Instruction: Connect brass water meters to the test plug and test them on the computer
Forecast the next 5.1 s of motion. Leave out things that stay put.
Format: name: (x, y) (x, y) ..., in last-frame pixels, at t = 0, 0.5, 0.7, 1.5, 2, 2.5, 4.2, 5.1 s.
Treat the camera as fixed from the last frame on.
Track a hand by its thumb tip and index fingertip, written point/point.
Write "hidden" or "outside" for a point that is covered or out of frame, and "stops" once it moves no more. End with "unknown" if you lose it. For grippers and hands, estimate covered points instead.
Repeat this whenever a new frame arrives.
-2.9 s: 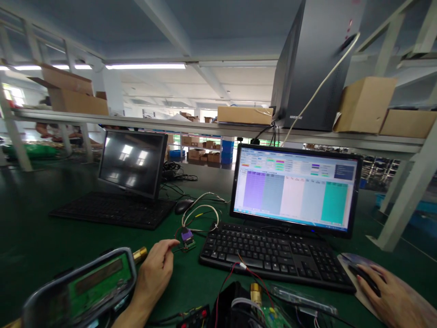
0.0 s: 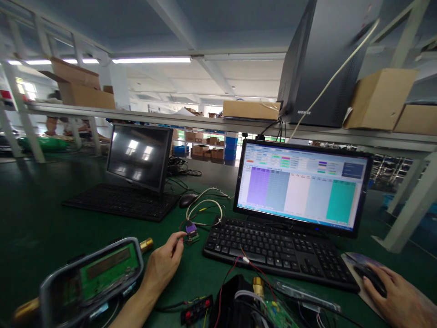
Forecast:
left hand: (182, 240)/(185, 235) (182, 240)/(186, 236) (182, 241)/(186, 237) (182, 241)/(186, 237) (182, 240)/(186, 236) (184, 241)/(186, 243) (184, 241)/(186, 244) (186, 242)/(183, 252)
right hand: (368, 278)/(372, 268) (375, 290)/(369, 277) (375, 292)/(367, 278) (374, 288)/(367, 270) (371, 284)/(372, 269) (370, 280)/(371, 269) (370, 283)/(367, 272) (369, 283)/(366, 270)

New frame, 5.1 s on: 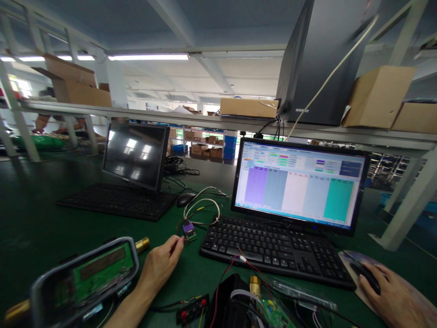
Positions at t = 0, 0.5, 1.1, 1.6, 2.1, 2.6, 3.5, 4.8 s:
left hand: (182, 242)/(179, 252) (183, 242)/(176, 254) (181, 241)/(174, 250) (177, 240)/(170, 250) (178, 239)/(171, 249) (180, 240)/(171, 252) (182, 242)/(171, 256) unknown

